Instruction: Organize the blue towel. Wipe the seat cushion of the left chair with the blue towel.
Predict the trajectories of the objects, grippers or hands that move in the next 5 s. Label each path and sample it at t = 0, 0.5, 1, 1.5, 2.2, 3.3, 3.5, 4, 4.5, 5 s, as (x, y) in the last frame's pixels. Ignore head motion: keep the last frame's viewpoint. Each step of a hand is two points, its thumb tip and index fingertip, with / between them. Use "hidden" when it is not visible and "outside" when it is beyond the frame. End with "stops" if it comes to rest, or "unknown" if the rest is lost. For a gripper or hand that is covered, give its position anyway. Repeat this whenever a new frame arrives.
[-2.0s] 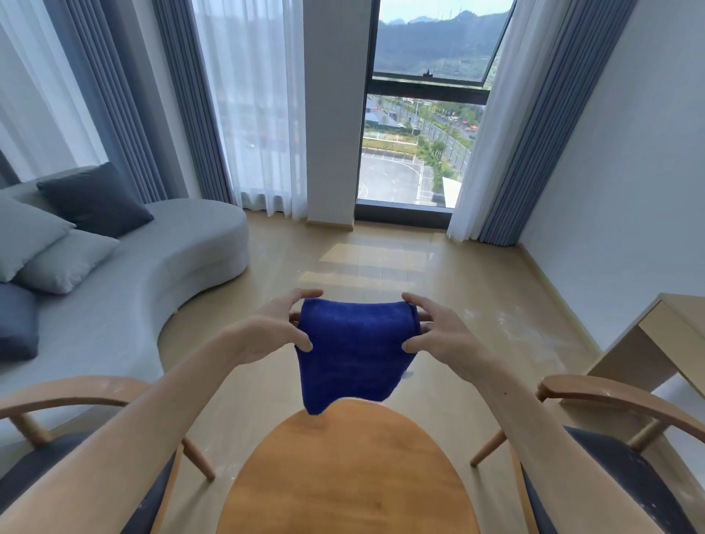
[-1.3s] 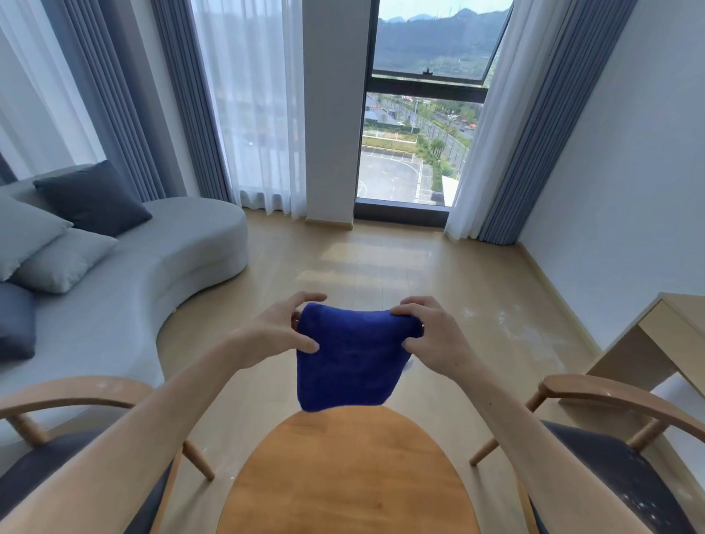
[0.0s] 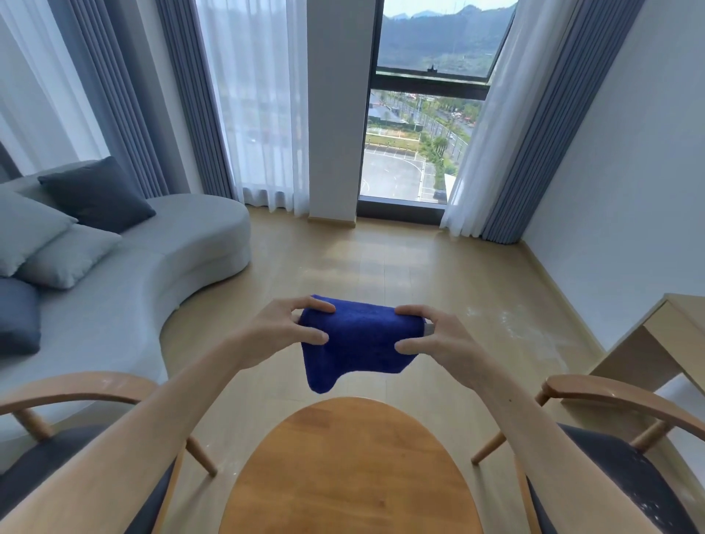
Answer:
blue towel: (358, 340) (344, 354) (317, 408) (183, 468) outside (22, 481) (51, 462) (66, 452) (71, 471) outside
left hand: (326, 337)/(337, 312) (291, 316)/(302, 323) (271, 425)/(278, 392) (117, 452)/(134, 461) outside outside (15, 485)/(22, 466) outside outside outside/(3, 491)
right hand: (397, 347)/(393, 314) (395, 315)/(387, 313) (363, 348)/(350, 347) (229, 432)/(227, 432) outside (44, 492)/(62, 453) (72, 470)/(82, 437) (65, 466)/(67, 438) (61, 486)/(59, 461) outside

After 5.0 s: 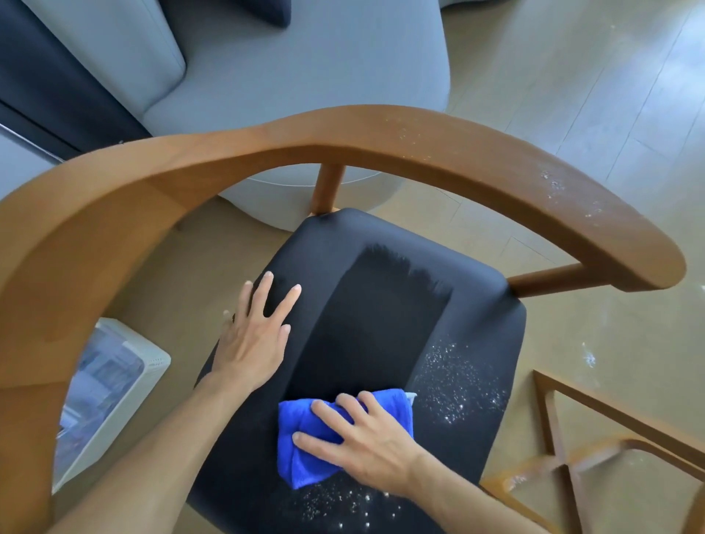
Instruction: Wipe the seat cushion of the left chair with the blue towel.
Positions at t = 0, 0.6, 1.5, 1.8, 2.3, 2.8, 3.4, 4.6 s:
blue towel: (342, 432) (468, 285) (426, 443) (470, 378) (437, 436) (362, 483) (332, 397) (394, 250)
left hand: (284, 322)/(291, 281) (283, 324)/(293, 286) (285, 330)/(297, 291) (283, 330)/(297, 291) (278, 337)/(298, 291) (284, 328)/(298, 289) (287, 325)/(306, 288) (386, 272)/(397, 236)
right hand: (346, 439)/(306, 429) (467, 301)/(462, 263) (440, 455)/(400, 428) (483, 396)/(460, 358) (440, 461)/(432, 412) (370, 485)/(333, 463) (318, 435)/(304, 382) (428, 376)/(436, 338)

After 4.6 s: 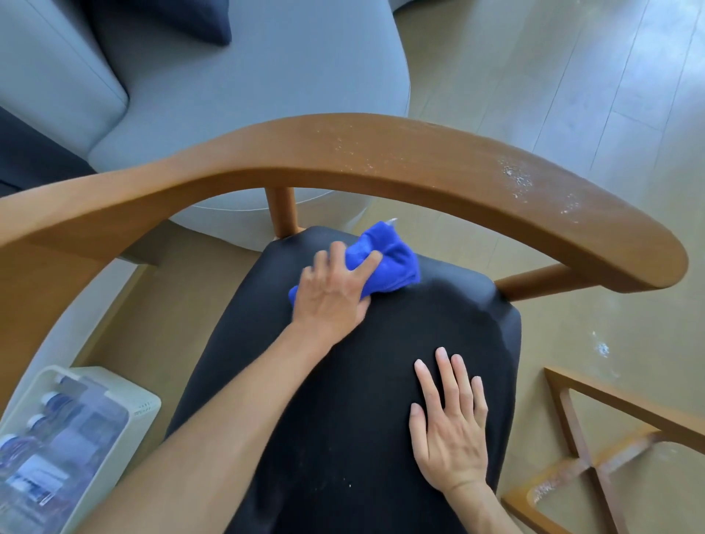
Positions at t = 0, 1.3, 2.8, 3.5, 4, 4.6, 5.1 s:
blue towel: (366, 268) (346, 289) (196, 434) (355, 509) outside outside outside
left hand: (359, 293)/(367, 252) (335, 313)/(335, 275) (203, 452)/(176, 417) outside/(355, 500) outside/(183, 524) outside outside
right hand: (419, 404)/(424, 359) (418, 403)/(423, 359) (425, 400)/(424, 361) (427, 402)/(424, 365) (426, 403)/(423, 364) (427, 408)/(421, 369) outside/(446, 529)

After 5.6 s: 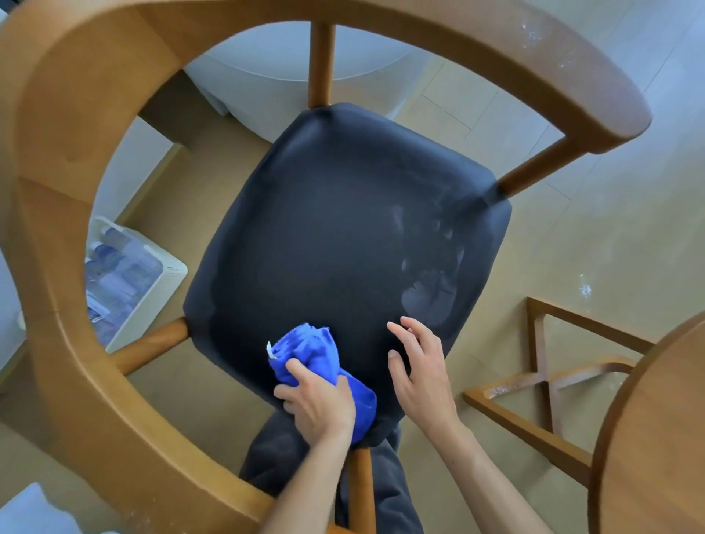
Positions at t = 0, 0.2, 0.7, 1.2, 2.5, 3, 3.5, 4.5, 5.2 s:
blue towel: (325, 378) (351, 366) (358, 350) (345, 351) (374, 295) (371, 270) (371, 269) (359, 286) (406, 219)
left hand: (339, 376)/(303, 367) (377, 349)/(347, 356) (320, 348)/(317, 318) (318, 326)/(322, 327) (342, 270)/(383, 205) (336, 234)/(352, 214) (303, 297)/(318, 274) (280, 246)/(285, 208) (294, 253)/(297, 219)
right hand: (394, 350)/(390, 325) (392, 352)/(389, 324) (357, 341)/(389, 297) (362, 354)/(360, 349) (392, 263)/(384, 251) (402, 257)/(405, 232) (395, 343)/(382, 303) (347, 324)/(341, 274) (394, 239)/(406, 204)

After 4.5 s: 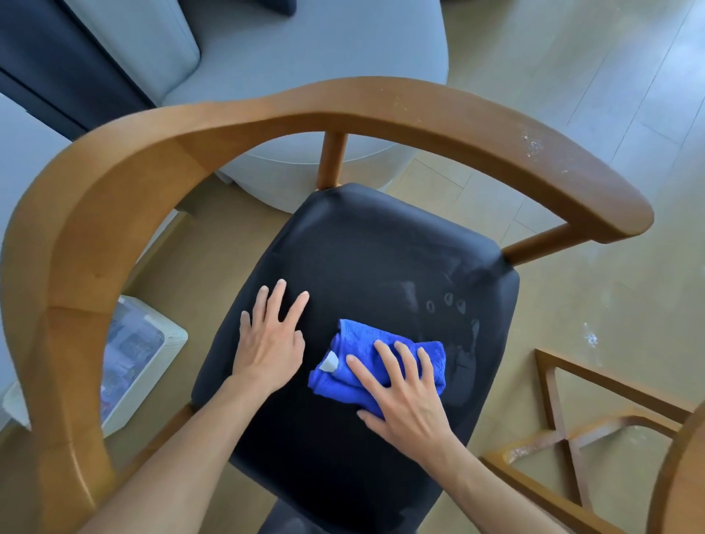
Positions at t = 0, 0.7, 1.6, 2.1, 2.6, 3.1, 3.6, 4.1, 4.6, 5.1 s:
blue towel: (377, 367) (420, 296) (478, 302) (388, 489) (501, 275) (377, 257) (447, 227) (292, 253) (282, 242) (324, 243)
left hand: (295, 328)/(299, 289) (308, 332)/(310, 296) (306, 330)/(308, 292) (306, 328)/(309, 291) (306, 329)/(309, 293) (309, 326)/(310, 288) (307, 341)/(309, 300) (308, 344)/(308, 305) (299, 372)/(298, 326) (290, 396)/(289, 351)
right hand: (366, 409)/(359, 356) (410, 316)/(419, 280) (471, 329)/(484, 291) (405, 490)/(382, 500) (504, 291)/(526, 255) (392, 269)/(374, 233) (438, 240)/(466, 209) (308, 272)/(279, 243) (286, 254)/(274, 221) (340, 257)/(332, 217)

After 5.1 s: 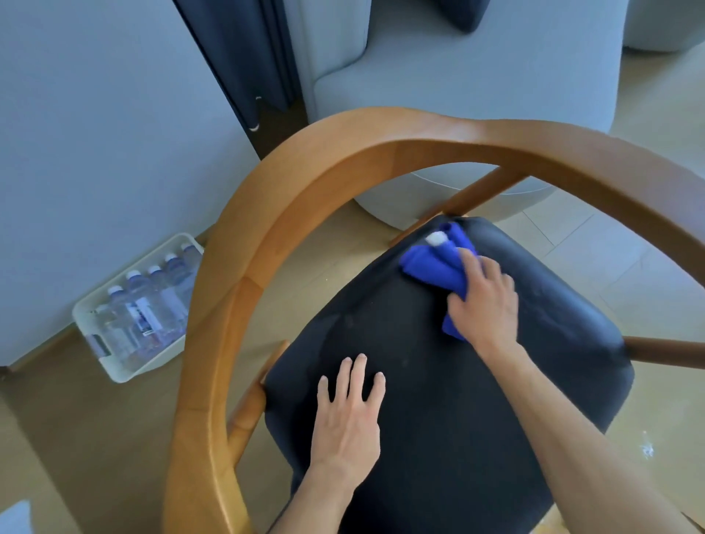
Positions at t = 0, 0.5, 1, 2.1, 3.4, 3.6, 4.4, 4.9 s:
blue towel: (447, 273) (414, 345) (419, 246) (441, 315) (501, 312) (475, 303) (537, 273) (564, 330)
left hand: (368, 414)/(377, 368) (405, 377)/(443, 316) (430, 256)/(426, 214) (445, 339)/(440, 304) (492, 286)/(461, 272) (390, 307)/(370, 274) (393, 325)/(371, 280) (394, 327)/(373, 282)
right hand: (461, 293)/(466, 250) (462, 350)/(463, 309) (493, 380)/(505, 343) (494, 379)/(506, 342) (499, 328)/(538, 300) (431, 293)/(490, 268) (536, 284)/(529, 256) (535, 333)/(551, 305)

